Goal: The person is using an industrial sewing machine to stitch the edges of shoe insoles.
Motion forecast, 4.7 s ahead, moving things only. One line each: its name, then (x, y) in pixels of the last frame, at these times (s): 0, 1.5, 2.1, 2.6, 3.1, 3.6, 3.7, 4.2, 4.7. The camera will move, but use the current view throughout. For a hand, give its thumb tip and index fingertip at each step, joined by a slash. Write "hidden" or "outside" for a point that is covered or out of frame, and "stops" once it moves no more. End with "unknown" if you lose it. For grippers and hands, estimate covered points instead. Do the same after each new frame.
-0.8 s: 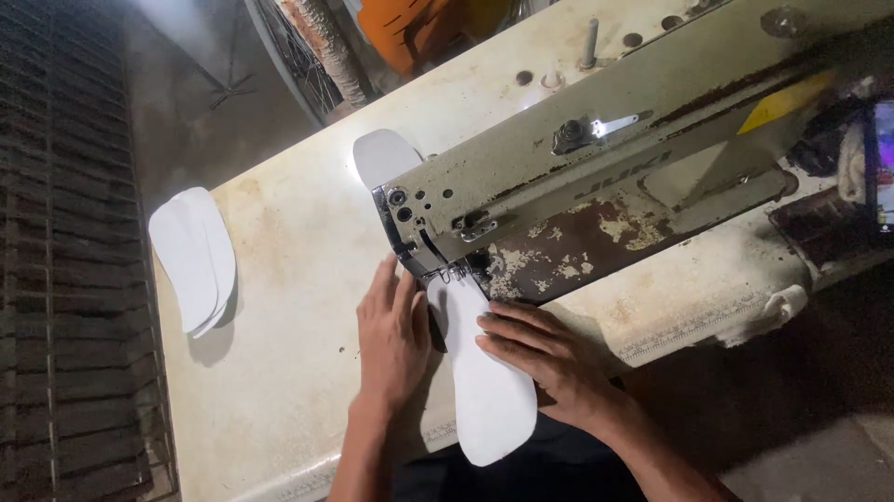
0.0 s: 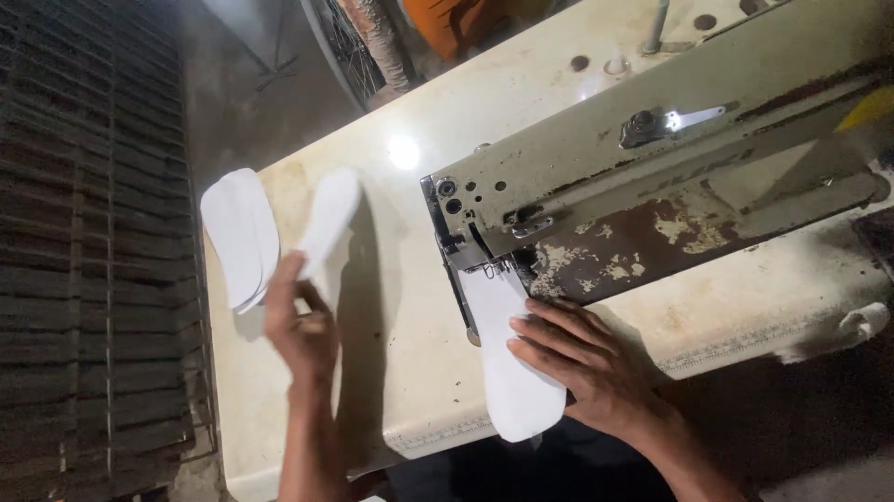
white insole: (326, 226) (247, 233) stops
white insole: (508, 346) (499, 306) (498, 284) (491, 277) (487, 278) (489, 274) (489, 274) (486, 269) (480, 265)
left hand: (296, 281)/(297, 258) (412, 346)/(397, 318) (426, 333)/(415, 306) (435, 300)/(422, 269) (457, 266)/(460, 227) (466, 283)/(466, 270) (466, 285)/(465, 272) (472, 274)/(465, 252) (473, 272)/(462, 234)
right hand: (539, 370)/(512, 344) (503, 394)/(509, 306) (506, 353)/(524, 301) (510, 352)/(521, 300) (509, 355)/(519, 294) (505, 356)/(516, 290) stops

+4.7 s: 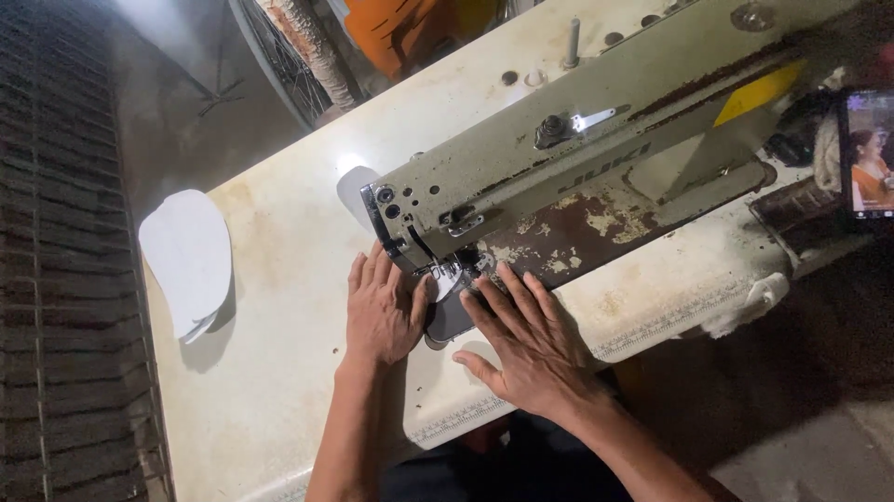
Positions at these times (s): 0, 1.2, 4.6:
white insole: (430, 273) (400, 309) (426, 293)
left hand: (424, 281)/(410, 245) (422, 340)/(398, 311) outside
right hand: (457, 358)/(465, 291) (460, 360)/(470, 295) (462, 375)/(451, 312)

